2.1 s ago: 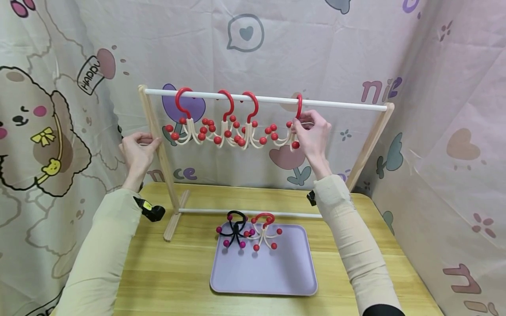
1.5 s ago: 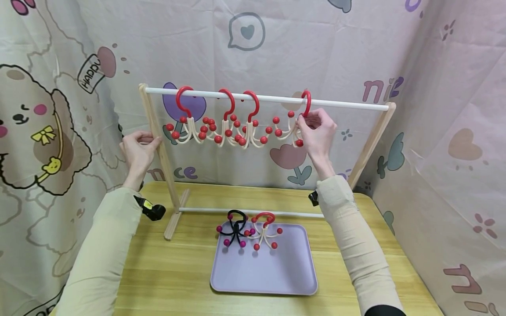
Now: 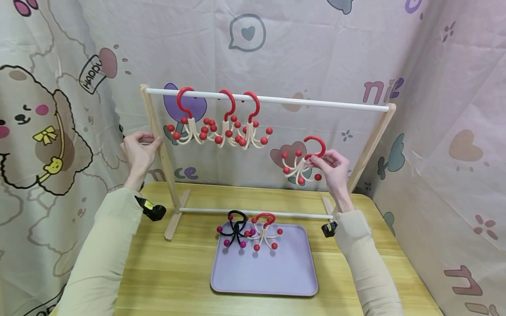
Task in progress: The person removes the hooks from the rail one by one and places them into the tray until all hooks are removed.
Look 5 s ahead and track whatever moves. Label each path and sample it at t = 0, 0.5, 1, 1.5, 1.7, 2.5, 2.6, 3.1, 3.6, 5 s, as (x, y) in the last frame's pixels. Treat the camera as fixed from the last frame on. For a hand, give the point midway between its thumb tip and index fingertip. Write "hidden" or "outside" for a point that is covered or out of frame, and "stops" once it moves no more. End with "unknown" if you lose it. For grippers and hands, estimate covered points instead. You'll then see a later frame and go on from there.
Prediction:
red and cream multi-prong hook: (305, 162) (301, 189) (298, 211) (297, 223) (296, 226) (293, 233) stops
right hand: (310, 156) (304, 186) (302, 206) (301, 217) (301, 221) (297, 228) stops

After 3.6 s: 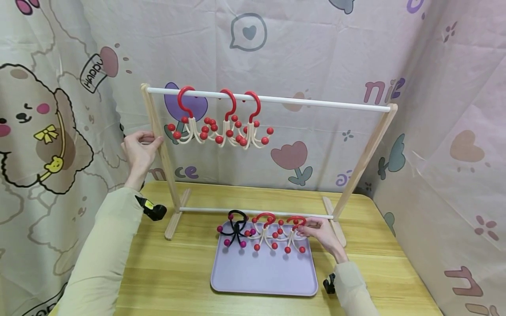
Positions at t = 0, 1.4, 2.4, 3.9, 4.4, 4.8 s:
right hand: (296, 229) (297, 228) (300, 224) (308, 185) (301, 161) (287, 144)

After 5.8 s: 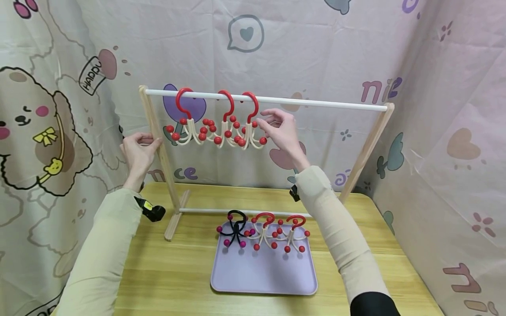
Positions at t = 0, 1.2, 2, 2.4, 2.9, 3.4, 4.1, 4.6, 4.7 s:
red and cream multi-prong hook: (249, 126) (254, 126) (259, 125) (261, 124) (264, 123) (267, 130) (270, 158) (266, 180) (264, 184)
right hand: (253, 116) (252, 112) (259, 114) (265, 114) (269, 115) (273, 124) (275, 154) (270, 178) (268, 182)

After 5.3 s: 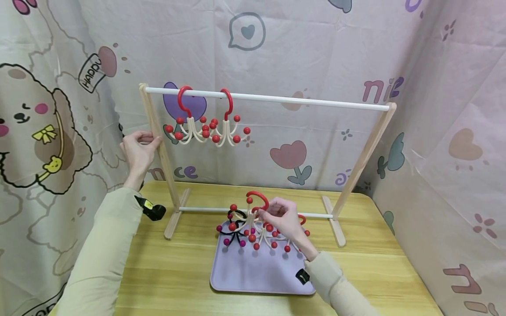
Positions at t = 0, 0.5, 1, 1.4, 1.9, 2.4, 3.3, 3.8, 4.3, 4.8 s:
red and cream multi-prong hook: (252, 217) (242, 237) (235, 248) (233, 252) (233, 254) stops
right hand: (256, 214) (245, 234) (236, 247) (233, 251) stops

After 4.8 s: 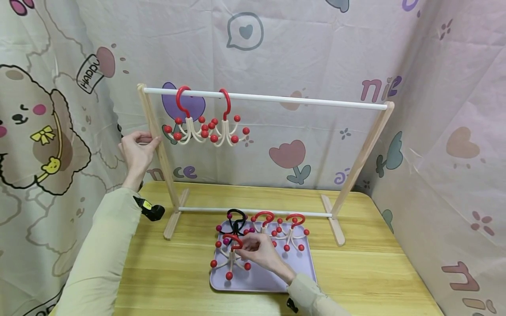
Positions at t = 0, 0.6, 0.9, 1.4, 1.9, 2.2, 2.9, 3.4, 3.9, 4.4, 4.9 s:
right hand: (232, 251) (233, 245) (234, 238) (239, 218) (244, 190) (245, 173) (235, 133) (225, 116) (220, 112) stops

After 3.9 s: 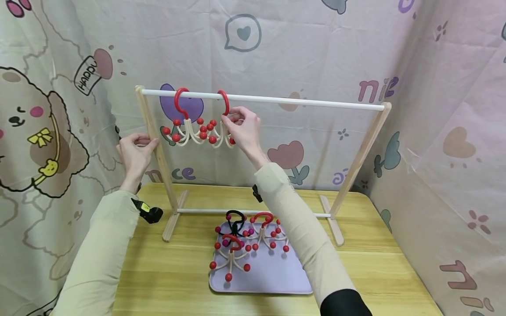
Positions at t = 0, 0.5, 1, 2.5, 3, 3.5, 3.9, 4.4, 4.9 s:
red and cream multi-prong hook: (225, 125) (225, 124) (226, 124) (247, 147) (255, 174) (259, 204) (261, 219) (266, 235) (269, 246)
right hand: (219, 113) (220, 111) (222, 112) (249, 143) (258, 171) (264, 201) (267, 217) (272, 233) (273, 243)

